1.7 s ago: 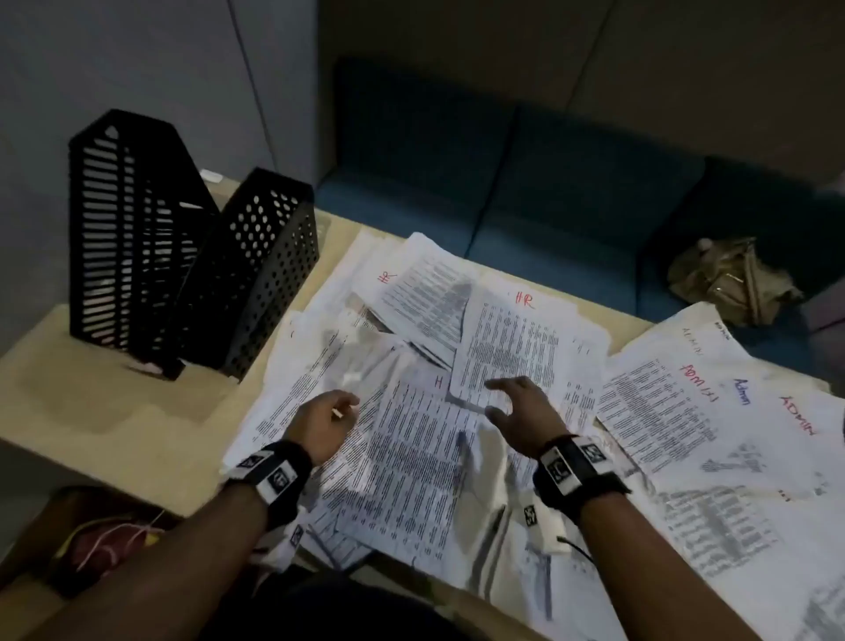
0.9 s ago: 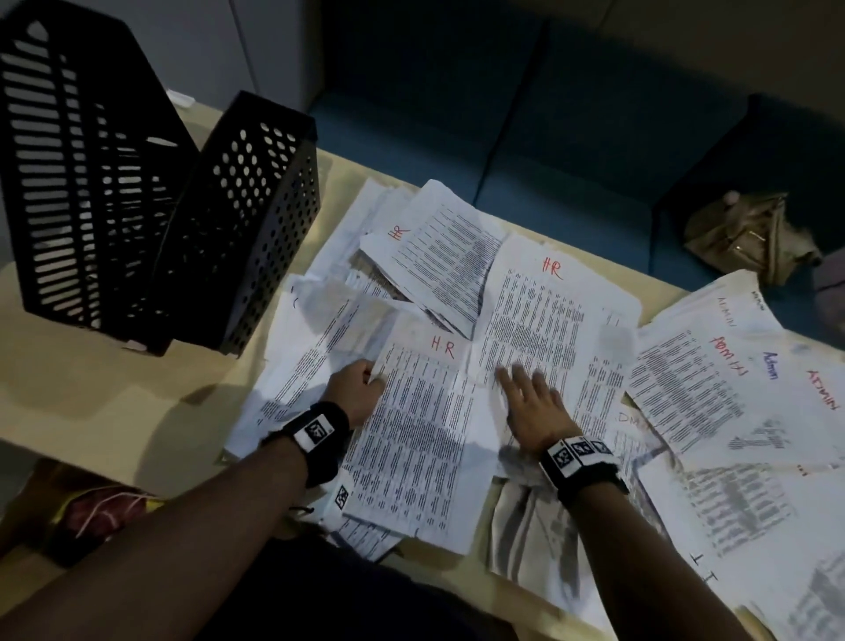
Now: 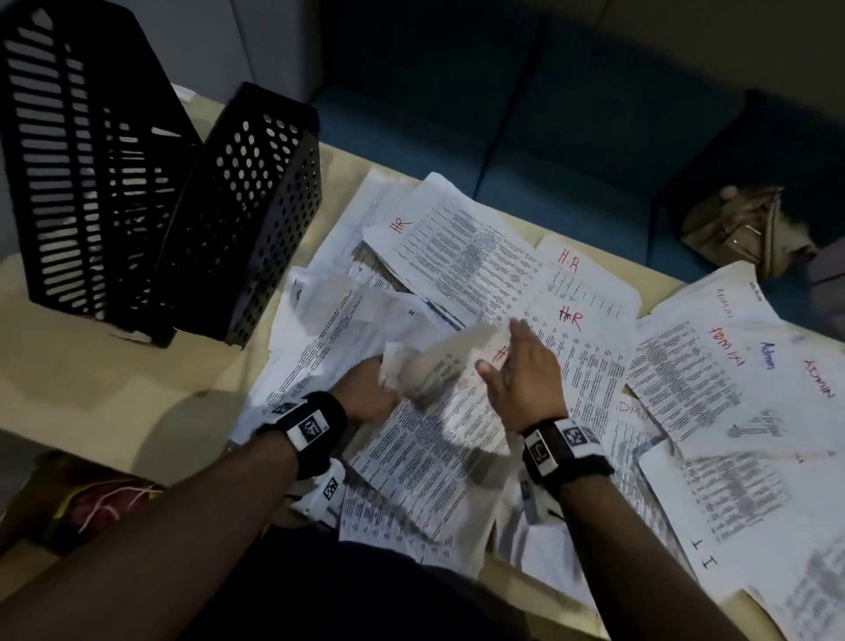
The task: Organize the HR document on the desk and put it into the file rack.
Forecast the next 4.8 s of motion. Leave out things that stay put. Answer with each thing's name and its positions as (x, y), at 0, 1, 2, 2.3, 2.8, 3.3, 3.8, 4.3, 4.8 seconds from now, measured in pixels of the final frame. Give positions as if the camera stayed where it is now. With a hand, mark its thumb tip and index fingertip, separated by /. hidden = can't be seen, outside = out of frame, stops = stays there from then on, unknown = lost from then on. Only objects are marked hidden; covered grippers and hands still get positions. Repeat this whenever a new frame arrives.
printed sheet with red HR label: (436, 436) (421, 442) (500, 438) (490, 428) (486, 411) (506, 409) hidden hidden hidden
printed sheets with large red H.R label: hidden hidden (378, 429) (373, 430) (358, 333) (417, 338) (423, 396) (414, 408) (386, 438)
left hand: (402, 395)/(407, 373) (414, 359)/(418, 352) (360, 377)/(351, 375) (369, 374)/(365, 373) (331, 307)/(325, 302) (375, 303)/(361, 273) (383, 355)/(353, 303) (393, 349)/(397, 344) (388, 362)/(384, 331)
right hand: (482, 359)/(512, 322) (490, 368)/(490, 386) (575, 388)/(558, 407) (570, 387)/(561, 393) (576, 387)/(561, 404) (542, 344)/(533, 368) (536, 319)/(524, 310) (482, 342)/(496, 342) (442, 353)/(427, 323)

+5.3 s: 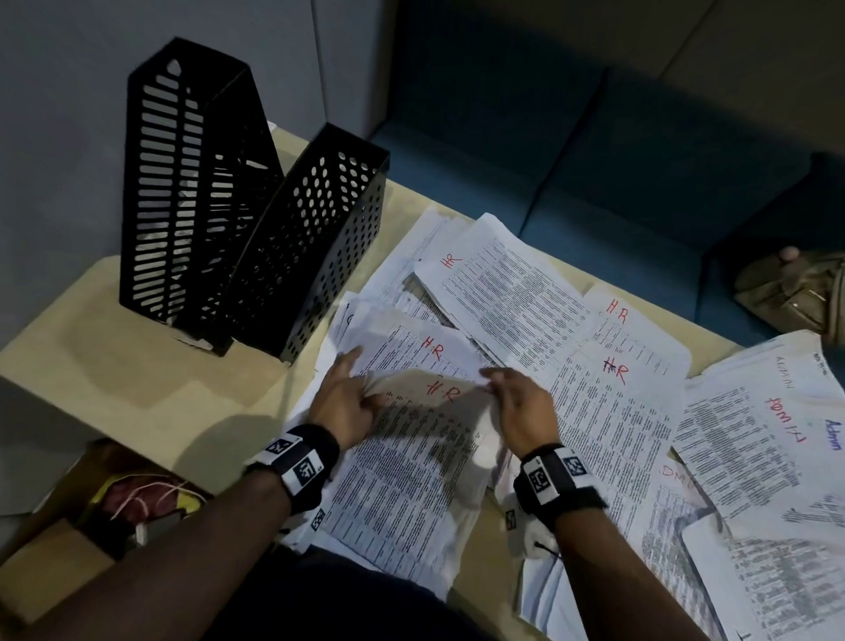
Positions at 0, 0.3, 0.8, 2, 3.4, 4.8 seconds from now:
printed sheets with large red H.R label: (407, 476) (400, 484) (378, 486) hidden hidden hidden
printed sheet with red HR label: (409, 350) (409, 350) (394, 373) (419, 442) (484, 427) (509, 456)
faint printed sheets with bold red HR label: hidden hidden hidden hidden (377, 402) (430, 336)
left hand: (375, 395)/(369, 377) (352, 396)/(354, 359) (342, 403)/(328, 363) (375, 379)/(386, 375) (362, 391)/(334, 349) (371, 284)/(361, 274)
right hand: (493, 371)/(481, 368) (493, 419)/(504, 404) (433, 386)/(444, 392) (496, 381)/(496, 385) (548, 411)/(547, 419) (558, 448)/(554, 452)

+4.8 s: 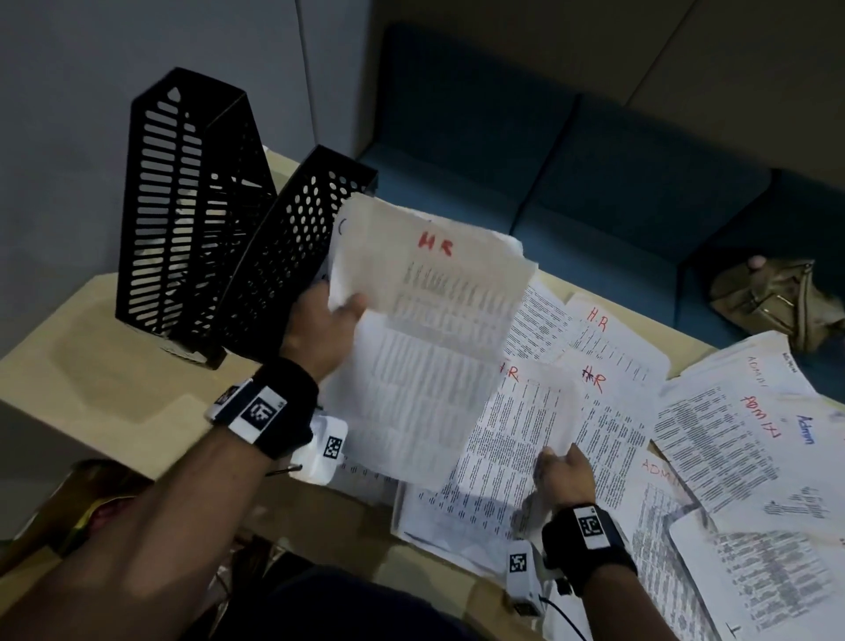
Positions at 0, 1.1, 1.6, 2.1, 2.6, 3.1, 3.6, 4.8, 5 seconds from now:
faint printed sheets with bold red HR label: (420, 341) (432, 479) (495, 439) (514, 441) (560, 408) hidden hidden hidden hidden
printed sheets with blue H.R. label: hidden (369, 342) (378, 398) (384, 430) (456, 375) (439, 427) (423, 470) (388, 442) (389, 440)
printed sheets with small red HR label: (539, 315) (539, 315) (539, 315) (539, 315) (539, 315) (539, 315) (539, 315) (487, 300) (520, 292)
left hand: (362, 292)/(353, 284) (416, 377)/(418, 368) (364, 403)/(310, 353) (354, 388)/(347, 387) (408, 343)/(407, 330) (409, 398)/(398, 379) (415, 387)/(422, 340) (352, 382)/(350, 372) (349, 374)/(345, 370)
right hand: (547, 449)/(543, 454) (494, 394)/(515, 375) (549, 416)/(546, 427) (569, 424)/(565, 428) (557, 400)/(552, 411) (525, 370)/(503, 377) (496, 388)/(500, 362) (545, 306)/(546, 305) (575, 345)/(574, 326)

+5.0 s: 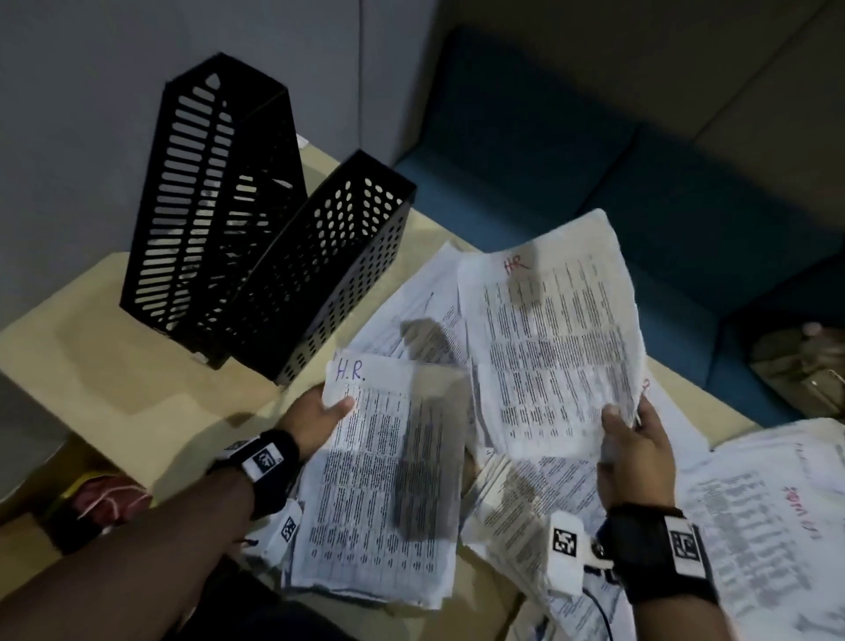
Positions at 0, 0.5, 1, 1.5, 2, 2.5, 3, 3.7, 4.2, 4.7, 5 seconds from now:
printed sheets with blue H.R. label: (385, 476) (380, 576) (364, 625) hidden hidden hidden hidden hidden hidden hidden hidden
printed sheets with small red HR label: (552, 337) (426, 469) (433, 515) (416, 528) (406, 512) (393, 480) hidden hidden hidden hidden hidden
printed sheet with overwritten red HR label: (541, 515) (541, 515) (541, 515) (576, 489) (570, 480) (529, 456) (419, 504) (410, 505) (405, 506) stops
printed sheets with red H-R label: hidden hidden hidden hidden hidden hidden (587, 479) (560, 465) (552, 467) (597, 435) (616, 407)
left hand: (354, 396)/(350, 389) (393, 409)/(358, 380) (391, 451)/(394, 429) (381, 452)/(382, 416) (365, 444)/(368, 419) (373, 420)/(367, 411) (385, 431)/(379, 402) (368, 441)/(363, 417) (360, 434)/(365, 411) (350, 428)/(352, 407) (353, 422)/(354, 408)
right hand: (605, 410)/(607, 388) (457, 505)/(477, 469) (515, 415)/(532, 367) (572, 465)/(598, 463) (633, 501)/(636, 506) (588, 446)/(582, 447) (483, 446)/(529, 416) (579, 487)/(636, 499) (598, 493)/(617, 481) (644, 464)/(654, 465) (641, 443)/(651, 448)

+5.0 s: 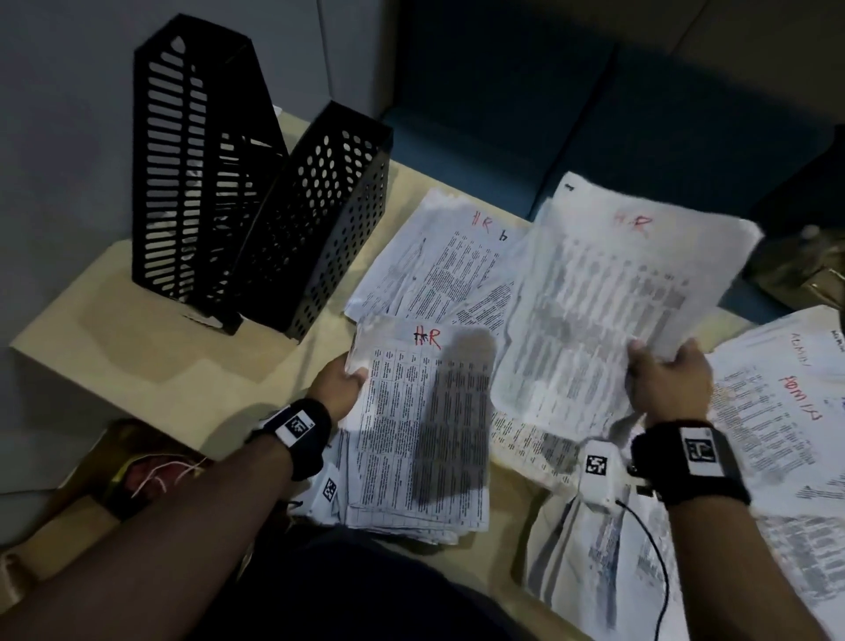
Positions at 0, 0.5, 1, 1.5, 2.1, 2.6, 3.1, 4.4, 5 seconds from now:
printed sheets with red H-R label: (607, 311) (421, 431) (422, 438) (422, 436) (415, 419) (390, 427) hidden hidden hidden
printed sheets with red HR labels: hidden (579, 369) (561, 371) (556, 373) (630, 328) (505, 363) (422, 439) (396, 420) (371, 420)
printed sheets with red H-R label: hidden hidden hidden hidden hidden hidden (561, 307) (536, 309) (461, 377)
left hand: (365, 365)/(364, 355) (380, 379)/(374, 368) (378, 384)/(374, 363) (377, 383)/(371, 366) (367, 371)/(352, 358) (366, 366)/(363, 351) (387, 382)/(379, 356) (355, 372)/(348, 351) (375, 347)/(359, 351)
right hand: (635, 341)/(645, 345) (483, 353)/(524, 313) (566, 387)/(617, 389) (567, 391)/(597, 390) (716, 323)/(719, 320) (576, 347)/(584, 347) (479, 326)/(517, 286) (555, 350)/(586, 350) (508, 385)/(513, 381)

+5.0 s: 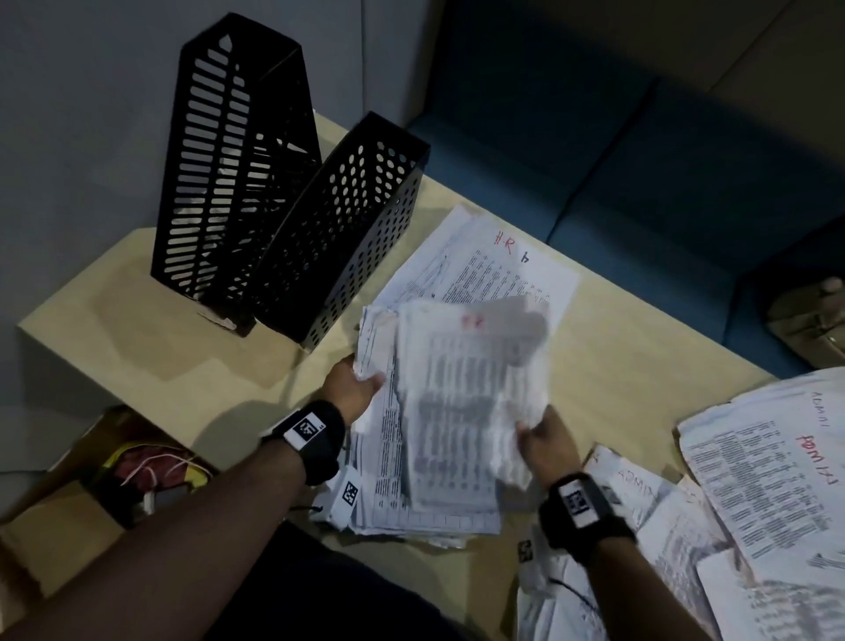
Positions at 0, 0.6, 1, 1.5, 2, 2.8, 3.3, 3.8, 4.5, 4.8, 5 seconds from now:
printed sheets with red H-R label: (473, 403) (449, 408) (422, 423) (412, 455) (419, 445) (410, 441) (399, 442) (414, 445) hidden hidden hidden
printed sheets labeled HR b: (486, 271) (486, 271) (486, 271) (486, 271) (513, 326) (577, 308) (455, 301) (599, 244) (450, 429) (453, 398) (462, 424)
left hand: (389, 365)/(371, 366) (392, 387)/(379, 370) (378, 377)/(367, 355) (382, 387)/(367, 375) (402, 360)/(393, 352) (369, 365)/(367, 353) (350, 369)/(344, 364) (361, 372)/(357, 364) (400, 371)/(380, 365) (391, 372)/(385, 362) (406, 389)/(409, 375)
right hand: (521, 418)/(526, 413) (467, 389)/(492, 336) (462, 438)/(478, 397) (481, 334)/(478, 331) (542, 404)/(580, 393) (619, 334)/(620, 339) (485, 357)/(512, 357) (623, 289)/(634, 293) (489, 408)/(547, 387) (529, 337)/(554, 309) (495, 370)/(522, 331)

